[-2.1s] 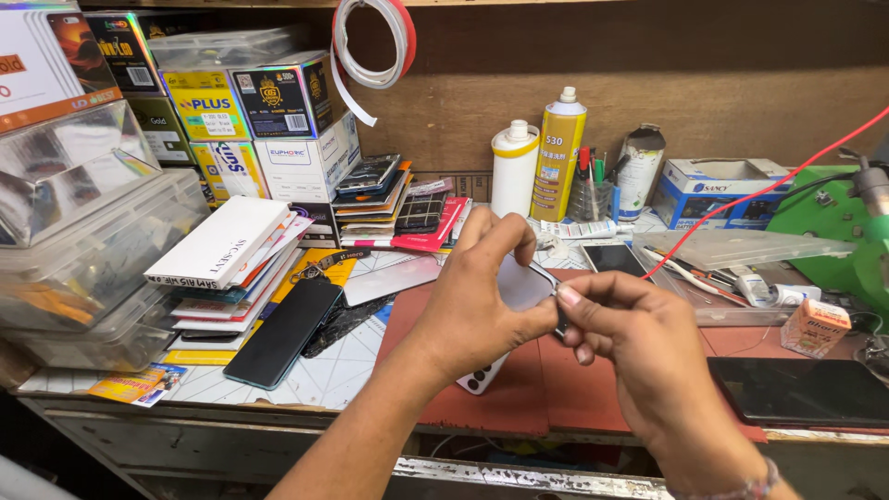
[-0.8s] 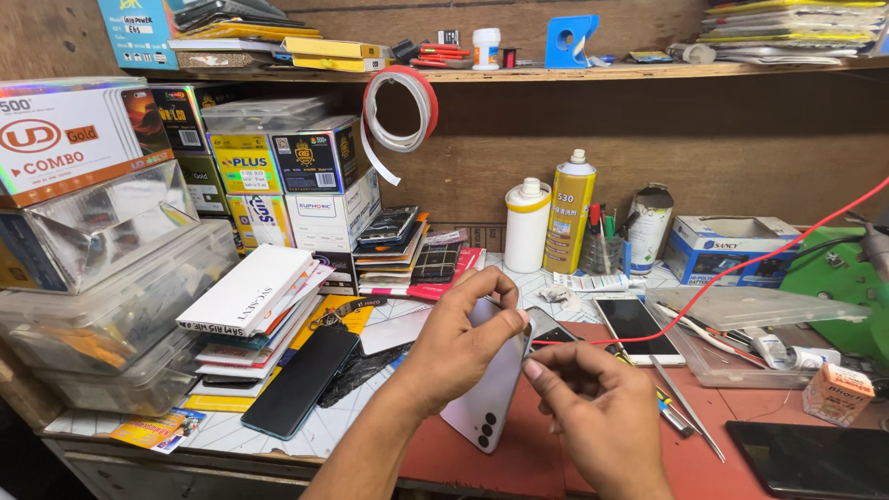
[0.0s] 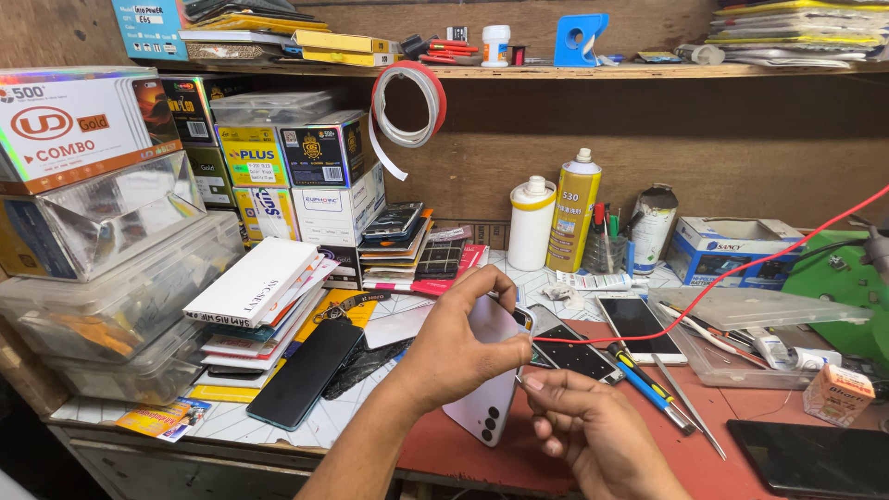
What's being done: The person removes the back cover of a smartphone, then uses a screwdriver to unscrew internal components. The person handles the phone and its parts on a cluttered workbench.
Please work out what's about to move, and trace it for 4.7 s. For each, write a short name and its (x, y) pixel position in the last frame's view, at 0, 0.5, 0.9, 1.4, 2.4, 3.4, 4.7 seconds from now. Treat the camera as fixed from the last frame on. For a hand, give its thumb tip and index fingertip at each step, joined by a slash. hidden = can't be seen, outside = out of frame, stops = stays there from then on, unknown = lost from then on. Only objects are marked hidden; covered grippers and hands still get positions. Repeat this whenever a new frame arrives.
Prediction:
small thin metal pry blade: (520, 376) (509, 401) (508, 417) (505, 415) (500, 438) (501, 427) (551, 393)
left hand: (528, 350)/(508, 314) (528, 352)/(500, 314) (517, 367)/(506, 316) (518, 377)/(505, 310) (508, 382)/(493, 312) (499, 379)/(475, 294) (462, 344)/(428, 340)
right hand: (537, 382)/(532, 384) (516, 402)/(519, 402) (518, 416)/(520, 413) (518, 415)/(517, 422) (510, 441)/(516, 426) (509, 427)/(511, 431) (560, 399)/(558, 392)

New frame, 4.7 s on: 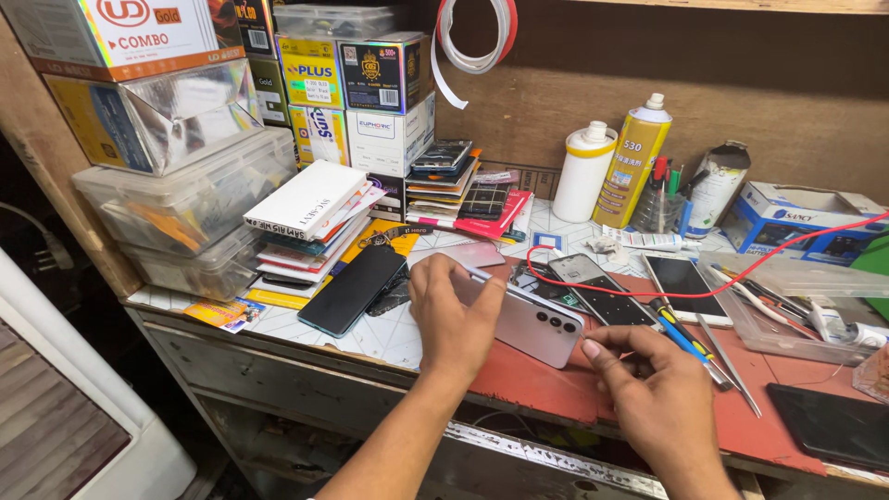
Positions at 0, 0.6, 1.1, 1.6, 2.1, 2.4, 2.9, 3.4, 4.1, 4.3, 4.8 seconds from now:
smartphone body: (522, 310) (524, 308) (529, 307) (529, 305) (525, 307) (530, 307) (530, 308) (527, 307) (545, 336) (551, 335) (552, 340)
iridescent white phone back cover: (522, 321) (527, 322) (529, 324) (527, 324) (525, 326) (526, 326) (524, 329) (526, 326) (539, 326) stops
small thin metal pry blade: (583, 340) (580, 338) (581, 342) (580, 346) (572, 350) (575, 351) (567, 364) (564, 371) (596, 365) (603, 366) (603, 370)
left hand: (499, 282)/(465, 274) (511, 287)/(497, 291) (509, 289)/(493, 295) (506, 293)/(490, 298) (504, 291)/(489, 297) (505, 292)/(490, 296) (503, 296)/(499, 289) (516, 299)/(509, 278) (523, 310)/(510, 293) (526, 309)/(514, 297) (531, 315)/(518, 300)
right hand: (592, 347)/(590, 340) (591, 343)/(584, 344) (591, 350)/(593, 340) (593, 352)/(587, 355) (578, 349)/(580, 356) (585, 355)/(584, 356) (572, 363)/(574, 372) (568, 372)/(579, 364) (603, 367)/(607, 371) (621, 373)/(609, 379) (607, 373)/(610, 382)

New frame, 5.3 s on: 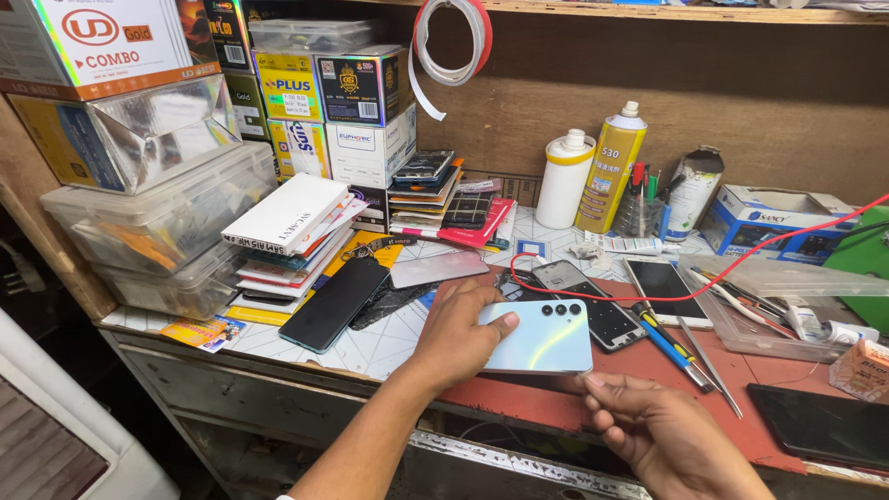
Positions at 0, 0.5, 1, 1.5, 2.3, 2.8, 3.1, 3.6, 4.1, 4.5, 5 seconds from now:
smartphone body: (533, 350) (523, 361) (523, 361) (523, 361) (523, 361) (529, 357) (538, 360) (549, 363) (547, 371) (537, 362) (537, 362)
iridescent white phone back cover: (532, 336) (534, 337) (527, 329) (510, 305) (483, 272) (503, 260) (481, 265) (457, 304) (474, 316) (499, 315) (499, 315)
small thin metal pry blade: (585, 376) (568, 379) (563, 384) (564, 386) hidden hidden hidden hidden hidden hidden hidden
left hand: (514, 319)/(500, 300) (517, 320)/(502, 303) (512, 309)/(512, 310) (498, 292)/(505, 303) (506, 293)/(489, 273) (502, 275)/(517, 296) (479, 261)/(511, 273) (455, 310)/(459, 286) (487, 323)/(476, 294) (539, 308)/(527, 255) (552, 315)/(560, 251)
right hand: (599, 381)/(578, 387) (571, 383)/(577, 392) (563, 388)/(572, 381) (562, 393)/(567, 383) (626, 383)/(636, 379) (563, 370)/(580, 328) (547, 406)/(566, 342) (561, 413)/(570, 338) (551, 419)/(563, 340) (540, 419)/(569, 322) (538, 420)/(569, 317)

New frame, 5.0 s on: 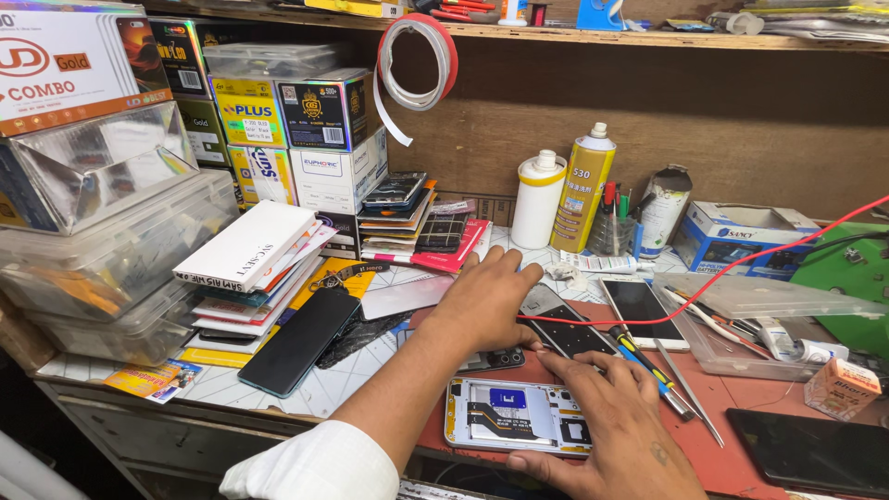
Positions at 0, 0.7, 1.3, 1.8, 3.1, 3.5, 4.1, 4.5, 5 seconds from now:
yellow and black screwdriver: (629, 346) (629, 346) (629, 346) (629, 346) (581, 331) (568, 345) (556, 345) (561, 338) (557, 333)
left hand: (529, 346)/(534, 279) (531, 315)/(515, 266) (451, 373)/(479, 328) (476, 363)/(469, 337) (483, 441)/(471, 365) (485, 409)/(471, 361) (503, 369)/(477, 346) (495, 358)/(484, 352) (489, 349)/(484, 345)
right hand: (518, 465)/(546, 351) (520, 464)/(552, 357) (518, 468)/(527, 374) (633, 358)/(635, 341) (569, 340)/(604, 283) (558, 352)/(583, 299) (546, 354)/(561, 295) (556, 347)/(570, 287) (551, 341)/(567, 282)

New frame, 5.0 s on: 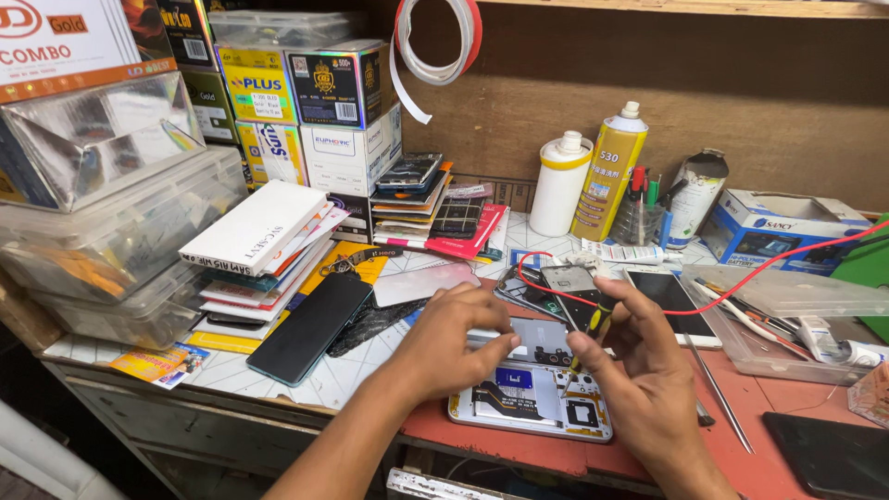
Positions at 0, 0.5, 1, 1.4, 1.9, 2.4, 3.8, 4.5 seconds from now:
yellow and black screwdriver: (589, 332) (593, 336) (599, 328) (597, 327) (592, 331) (613, 322) (603, 322) (578, 324)
left hand: (513, 347)/(507, 342) (512, 344)/(515, 335) (523, 364)/(528, 350) (526, 374)/(533, 359) (530, 379)/(533, 365) (507, 301)/(496, 295) (496, 330)/(501, 322) (499, 333)/(502, 324)
right hand: (583, 341)/(602, 277) (589, 347)/(610, 281) (591, 344)/(624, 269) (588, 346)/(624, 271) (593, 340)/(636, 292) (603, 334)/(646, 286) (596, 333)/(628, 271) (562, 332)/(586, 271)

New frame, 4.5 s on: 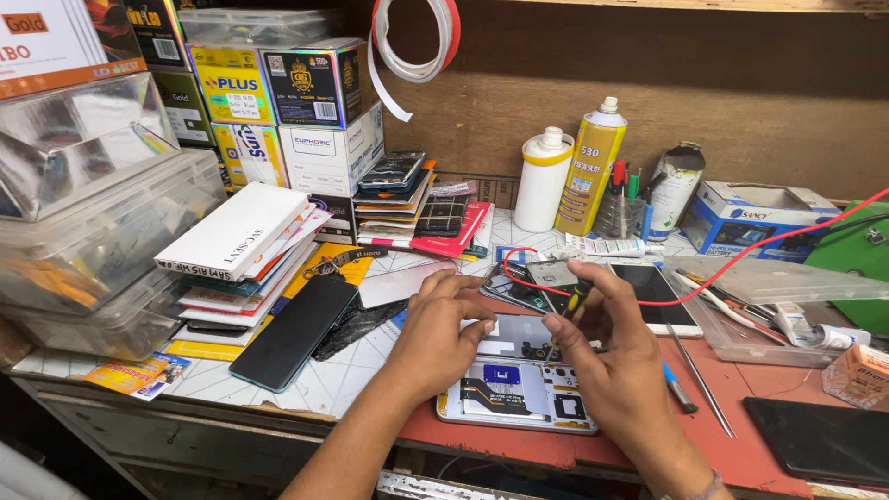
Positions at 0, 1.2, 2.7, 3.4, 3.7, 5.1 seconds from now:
yellow and black screwdriver: (565, 318) (570, 314) (586, 309) (578, 316) (620, 309) (596, 314)
left hand: (488, 329)/(491, 320) (490, 333)/(499, 321) (499, 348)/(508, 340) (512, 366)/(511, 352) (495, 317)/(483, 309) (477, 324)/(488, 319)
right hand: (550, 326)/(572, 266) (561, 319)/(584, 265) (579, 317)/(612, 257) (572, 322)/(614, 277) (613, 306)/(657, 262) (581, 323)/(611, 271)

